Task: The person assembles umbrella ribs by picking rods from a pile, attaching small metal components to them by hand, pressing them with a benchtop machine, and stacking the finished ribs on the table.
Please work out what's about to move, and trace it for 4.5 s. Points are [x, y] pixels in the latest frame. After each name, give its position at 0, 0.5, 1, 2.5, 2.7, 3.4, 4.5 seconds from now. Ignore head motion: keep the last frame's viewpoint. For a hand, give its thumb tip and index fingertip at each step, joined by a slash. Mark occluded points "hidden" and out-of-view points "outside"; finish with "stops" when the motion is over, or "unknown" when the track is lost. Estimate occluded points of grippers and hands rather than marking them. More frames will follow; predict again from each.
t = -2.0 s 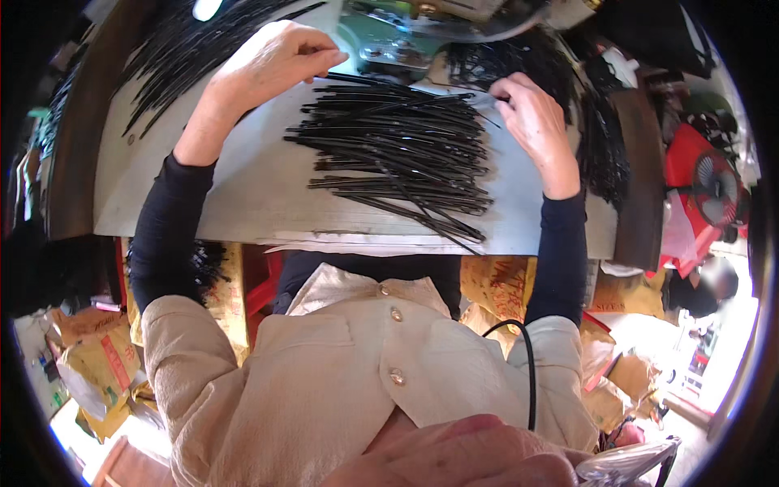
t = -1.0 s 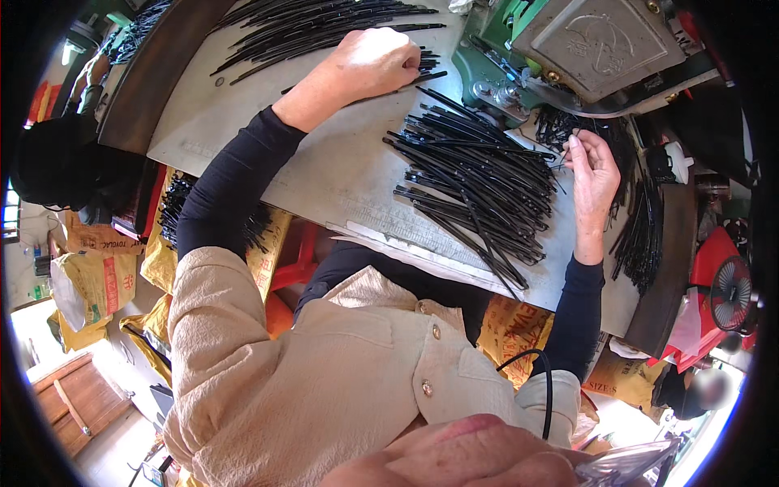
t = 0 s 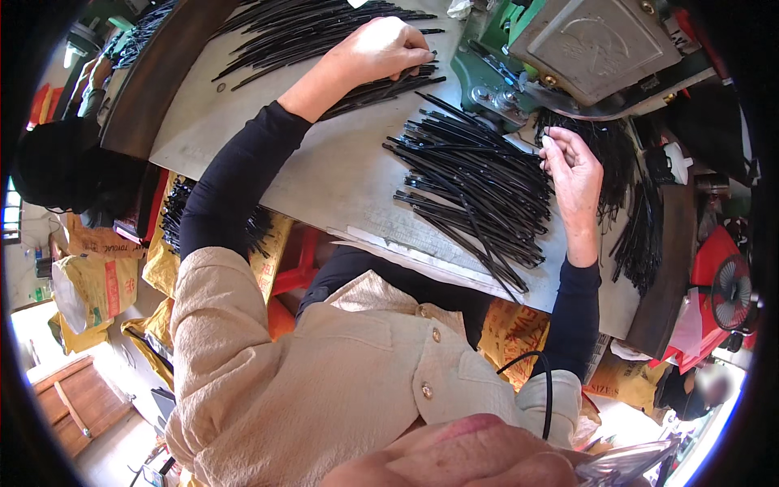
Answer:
short black rod: hidden [395, 85] [410, 98] [473, 97] [475, 96] [470, 105] [540, 150]
thin hooked metal wire: [531, 144] [529, 143] [528, 141] [509, 113] [514, 108] [522, 111] [552, 119]
left hand: [426, 57]/[419, 58] [422, 56]/[410, 62] [412, 64]/[422, 55] [480, 97]/[469, 109] [483, 95]/[474, 105] [489, 101]/[482, 115] [406, 38]/[401, 33]

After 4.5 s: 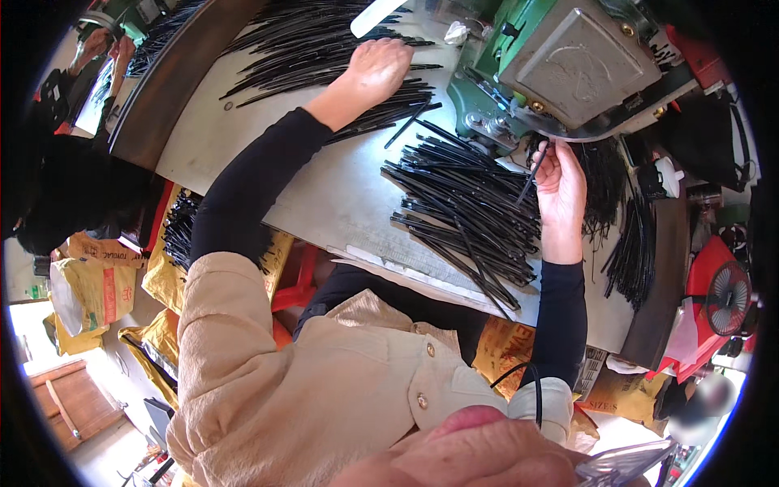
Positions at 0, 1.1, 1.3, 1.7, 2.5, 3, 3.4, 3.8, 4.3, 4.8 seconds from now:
short black rod: [532, 173] [506, 221] [510, 218] [513, 212] [519, 211] [448, 163] [460, 148] [474, 116] stops
long black umbrella rib: hidden [416, 150] [423, 149] [430, 148] [434, 144] [458, 159] [462, 148] [465, 115] stops
thin hooked metal wire: [544, 142] [501, 139] [500, 139] [506, 135] [506, 144] [511, 142] [524, 137] [530, 131] [528, 127] hidden
left hand: [406, 65]/[401, 59] [485, 120]/[486, 115] [490, 126]/[494, 119] [498, 123]/[502, 117] [503, 122]/[485, 138] [500, 146]/[483, 156] [503, 150]/[477, 158] [489, 112]/[473, 125] [494, 111]/[475, 121] [494, 113]/[482, 121]
right hand: [564, 145]/[553, 138] [499, 158]/[483, 154] [498, 158]/[483, 153] [504, 152]/[489, 147] [508, 152]/[491, 150] [501, 164]/[494, 161] [531, 149]/[517, 145] [552, 142]/[540, 134] stops

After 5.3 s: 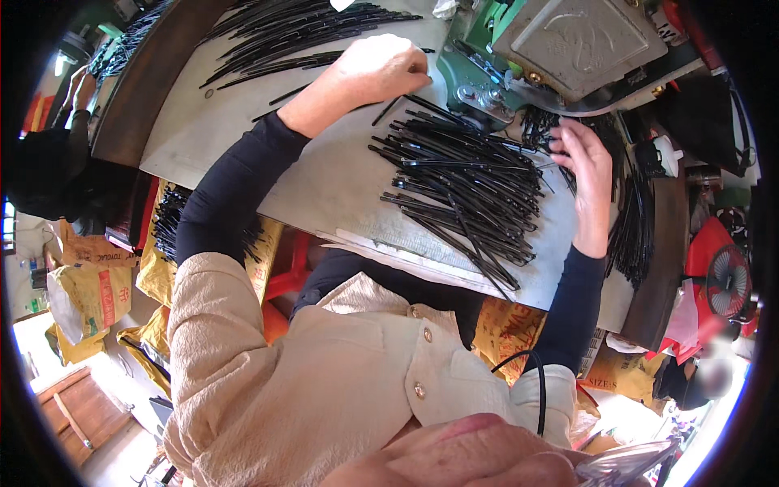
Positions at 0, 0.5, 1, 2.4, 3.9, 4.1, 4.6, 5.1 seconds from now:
short black rod: hidden hidden [403, 60] [462, 101] [487, 147] [534, 152] [543, 159] [539, 162]
thin hooked metal wire: hidden [548, 164] [561, 152] [497, 114] [523, 113] [549, 118] [537, 118] [531, 120]
left hand: [427, 84]/[415, 78] [411, 78]/[408, 73] [434, 60]/[433, 49] [475, 109]/[477, 95] [492, 120]/[480, 116] [401, 48]/[397, 46] [403, 52]/[398, 46] [406, 51]/[403, 43]
right hand: [568, 131]/[561, 125] [564, 166]/[565, 163] [572, 149]/[573, 146] [504, 127]/[499, 124] [549, 113]/[535, 107] [572, 118]/[558, 113] [560, 115]/[545, 109] [553, 114]/[537, 103]

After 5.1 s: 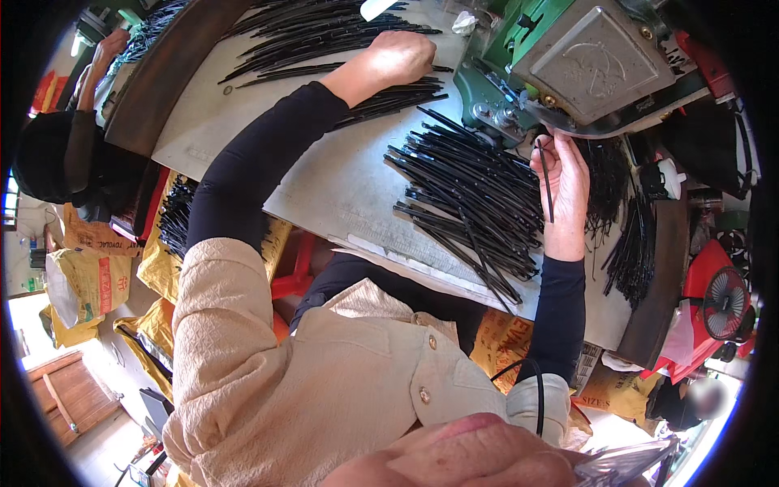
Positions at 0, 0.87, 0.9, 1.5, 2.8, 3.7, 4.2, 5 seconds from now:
short black rod: [547, 181] [523, 206] [524, 206] hidden [513, 190] [460, 141] [477, 111] [474, 104]
long black umbrella rib: [353, 67] [422, 132] [425, 133] [437, 134] [438, 133] [461, 140] [470, 111] [467, 104]
thin hooked metal wire: [542, 140] [515, 128] [514, 128] hidden [504, 142] [527, 134] [536, 124] [536, 119]
left hand: [424, 65]/[422, 56] [479, 106]/[469, 114] [481, 111]/[472, 121] [489, 114]/[485, 121] [492, 115]/[483, 130] [490, 136]/[474, 148] [490, 111]/[471, 122] [490, 103]/[476, 113]
right hand: [563, 136]/[549, 124] [516, 144]/[502, 138] [511, 146]/[498, 139] unknown

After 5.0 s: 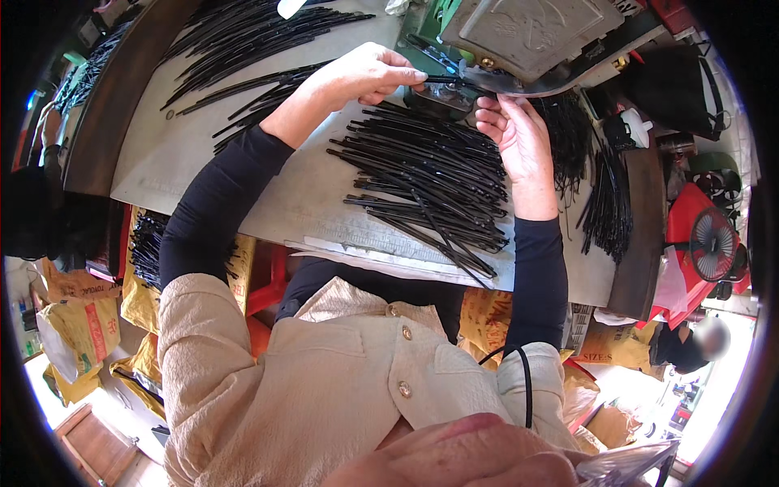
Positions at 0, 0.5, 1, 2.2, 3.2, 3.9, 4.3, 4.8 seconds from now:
short black rod: [414, 82] [421, 99] hidden hidden hidden hidden hidden hidden
long black umbrella rib: [408, 83] [416, 99] [418, 115] [418, 115] hidden hidden hidden hidden
left hand: [429, 77]/[417, 90] [436, 111]/[419, 115] [386, 81]/[376, 73] [348, 101]/[352, 92] [332, 86]/[321, 79] [322, 76]/[317, 73] [323, 81]/[320, 76] [330, 82]/[326, 77]
right hand: [509, 95]/[498, 97] [550, 96]/[532, 86] [523, 144]/[523, 141] [508, 127]/[510, 119] [488, 115]/[485, 110] stops

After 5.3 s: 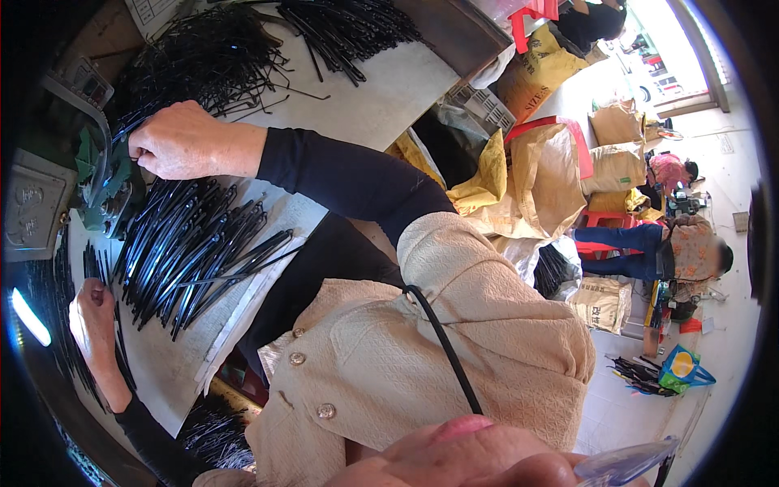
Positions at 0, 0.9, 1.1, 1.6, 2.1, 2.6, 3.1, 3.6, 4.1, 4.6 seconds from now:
short black rod: hidden [97, 311] [110, 312] [112, 251] [112, 249] [110, 237] [110, 233] [156, 195] [174, 144] [176, 194]
thin hooked metal wire: hidden hidden hidden [125, 201] [124, 208] [123, 207] [118, 190] [133, 152] [142, 128] [119, 220]
left hand: [100, 287]/[98, 289] [88, 290]/[89, 283] [93, 263]/[101, 258] [107, 242]/[120, 244] [107, 240]/[120, 237] [103, 227]/[114, 221] [105, 228]/[116, 220] [123, 229]/[129, 221] [92, 313]/[87, 307] [93, 279]/[88, 275]
right hand: [147, 161]/[144, 158] [138, 166]/[134, 162] [139, 171]/[140, 160] [134, 203]/[141, 203] [134, 209]/[141, 210] [127, 199]/[136, 200] [127, 186]/[129, 184] [136, 134]/[134, 141] [143, 108]/[142, 114] [127, 195]/[128, 197]

